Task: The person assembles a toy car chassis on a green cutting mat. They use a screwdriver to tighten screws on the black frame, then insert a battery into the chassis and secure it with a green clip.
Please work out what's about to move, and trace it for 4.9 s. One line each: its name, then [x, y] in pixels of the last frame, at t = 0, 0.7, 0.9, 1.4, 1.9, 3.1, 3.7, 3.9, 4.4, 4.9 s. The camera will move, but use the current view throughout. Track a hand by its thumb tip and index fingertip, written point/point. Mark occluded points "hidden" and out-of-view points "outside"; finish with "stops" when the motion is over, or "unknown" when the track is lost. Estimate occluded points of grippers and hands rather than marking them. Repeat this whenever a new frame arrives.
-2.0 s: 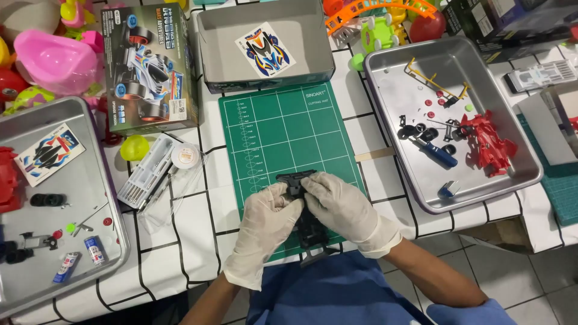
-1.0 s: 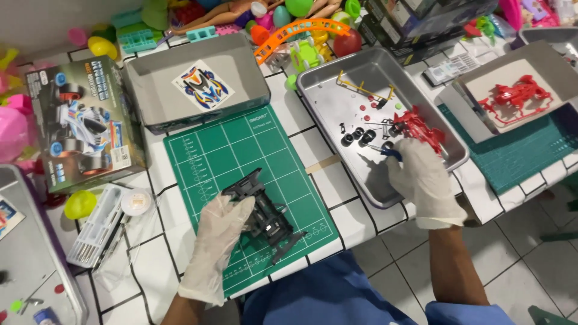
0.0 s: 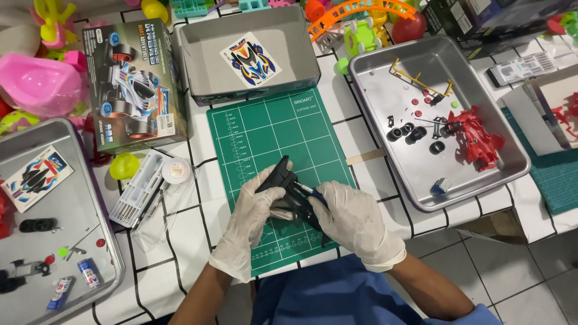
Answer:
black toy car chassis: [294, 197] [289, 194] [291, 194] [290, 193] [289, 192] [291, 191] [296, 197] [302, 201] [306, 211] [304, 220]
blue-handled screwdriver: [312, 192] [304, 193] [305, 189] [308, 192] [306, 191] [305, 191] [304, 171] hidden hidden hidden
left hand: [287, 191]/[284, 164] [298, 167]/[291, 165] [295, 171]/[291, 164] [283, 175]/[296, 168] [290, 171]/[295, 166] [294, 168]/[287, 165] [280, 163]/[285, 160] [289, 163]/[287, 163] [281, 177]/[280, 172] [275, 173]/[279, 179]
right hand: [312, 200]/[320, 193] [305, 196]/[313, 194] [306, 190]/[309, 189] [303, 189]/[308, 190] [302, 186]/[304, 190] [299, 184]/[302, 189] [313, 176]/[314, 176] [293, 186]/[294, 172] [303, 190]/[296, 183] [298, 191]/[289, 180]

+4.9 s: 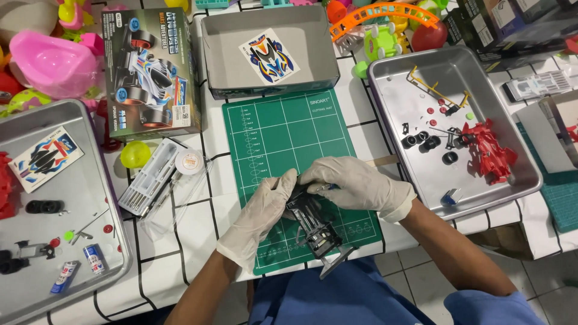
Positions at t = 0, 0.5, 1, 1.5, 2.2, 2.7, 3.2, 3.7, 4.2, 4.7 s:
left hand: [286, 173]/[287, 178] [290, 162]/[317, 185] [272, 168]/[287, 179] [276, 170]/[289, 180] [282, 172]/[292, 181] [311, 182]/[312, 171] [314, 204]/[314, 172] [295, 208]/[317, 179] [296, 204]/[315, 171] [299, 204]/[313, 169]
right hand: [309, 192]/[301, 180] [367, 185]/[366, 177] [311, 199]/[311, 196] [312, 205]/[308, 200] [309, 208]/[305, 201] [308, 209]/[307, 201] [308, 209]/[306, 202] [309, 203]/[307, 197] [304, 208]/[302, 196] [308, 202]/[301, 191]

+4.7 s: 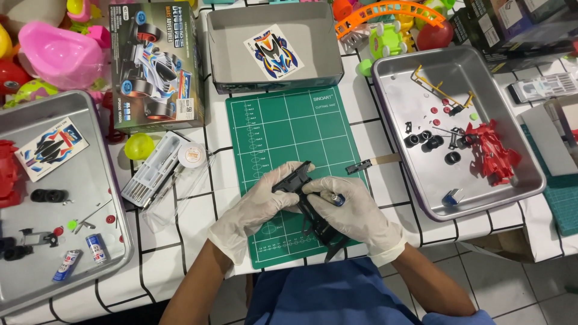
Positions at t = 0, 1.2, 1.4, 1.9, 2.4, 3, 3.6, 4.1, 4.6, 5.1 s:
black toy car chassis: [312, 211] [311, 214] [310, 214] [309, 216] [301, 222] [299, 216] [290, 220] [297, 217] stops
blue-handled screwdriver: [332, 197] [347, 179] [347, 177] [367, 171] [395, 184] [359, 171] [327, 159] stops
small black plastic cover clip: [359, 166] [359, 166] [359, 166] [356, 167] [348, 180] [348, 180] [348, 180] [340, 191] [335, 197] [341, 190]
left hand: [300, 199]/[315, 165] [304, 192]/[310, 191] [304, 192]/[305, 194] [302, 193]/[299, 189] [286, 204]/[284, 192] [284, 205]/[278, 192] [275, 209]/[269, 196] [280, 202]/[277, 190] stops
right hand: [309, 198]/[303, 186] [302, 190]/[315, 188] [298, 190]/[310, 185] [355, 171]/[358, 162] [367, 183]/[369, 160] [420, 160]/[418, 145] [347, 193]/[346, 169] [357, 195]/[342, 194] [348, 203]/[342, 186] [355, 194]/[357, 197]

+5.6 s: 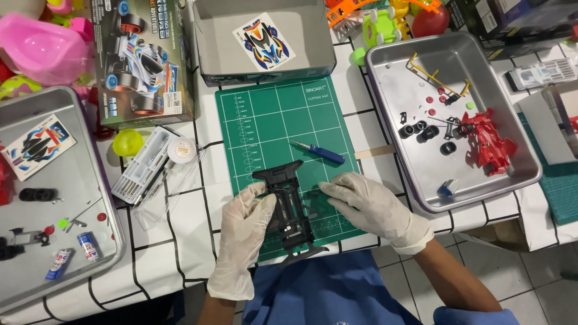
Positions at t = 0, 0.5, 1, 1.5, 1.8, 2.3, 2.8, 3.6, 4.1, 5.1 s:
black toy car chassis: [290, 211] [292, 212] [303, 221] [304, 223] [304, 226] [302, 222] [304, 222] [307, 220] [300, 227] [299, 227]
small black plastic cover clip: [319, 190] [328, 202] [299, 200] hidden hidden hidden hidden hidden hidden hidden
left hand: [273, 197]/[268, 184] [275, 198]/[270, 186] [290, 208]/[291, 195] [290, 211]/[290, 197] [289, 212]/[281, 239] [289, 207]/[279, 192] [290, 213]/[283, 200] [295, 217]/[294, 210] [287, 211]/[278, 194] [286, 210]/[277, 229]
right hand: [330, 198]/[321, 183] [344, 211]/[339, 204] [309, 202]/[312, 197] [312, 205]/[317, 199] [310, 208]/[312, 200] [305, 206]/[304, 200] [317, 217]/[319, 194] [319, 211]/[324, 195] [308, 209]/[307, 194] [316, 215]/[319, 194]

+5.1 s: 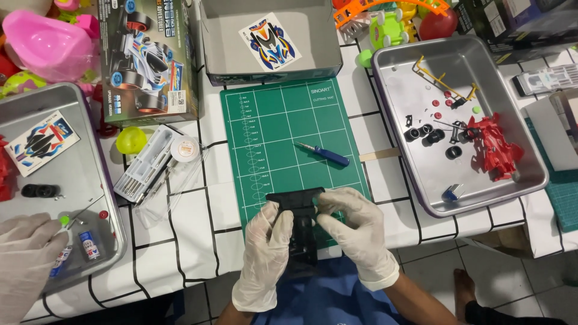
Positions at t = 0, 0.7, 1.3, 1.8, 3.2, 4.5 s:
black toy car chassis: [300, 229] [313, 229] [312, 229] [315, 228] [315, 208] [323, 216]
left hand: [287, 212]/[278, 232] [299, 220]/[278, 246] [294, 209]/[277, 236] [291, 203]/[275, 229] [286, 195]/[287, 207] [304, 207]/[307, 202]
right hand: [318, 218]/[321, 197] [325, 215]/[325, 207] [322, 207]/[324, 203] [314, 206]/[351, 220] [341, 218]/[333, 208] [353, 211]/[346, 205]

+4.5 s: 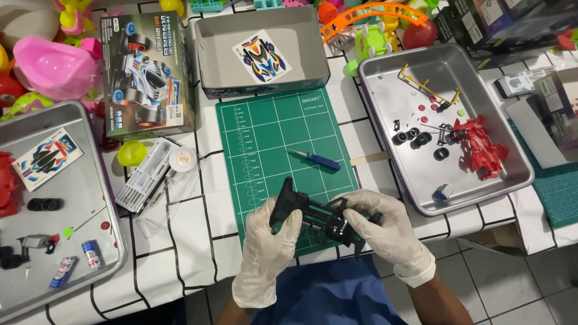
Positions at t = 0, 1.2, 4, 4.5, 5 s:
black toy car chassis: [316, 218] [293, 204] stops
small silver and blue motor: [441, 192] [441, 192] [317, 238] [303, 246] [306, 229]
left hand: [298, 209]/[301, 204] [267, 199]/[269, 198] [305, 246]/[305, 226] [313, 253]/[294, 232] [317, 240]/[298, 219]
right hand: [344, 211]/[337, 206] [327, 237]/[338, 177] [394, 247]/[389, 223] [385, 76]/[387, 82] [388, 155]/[386, 141]

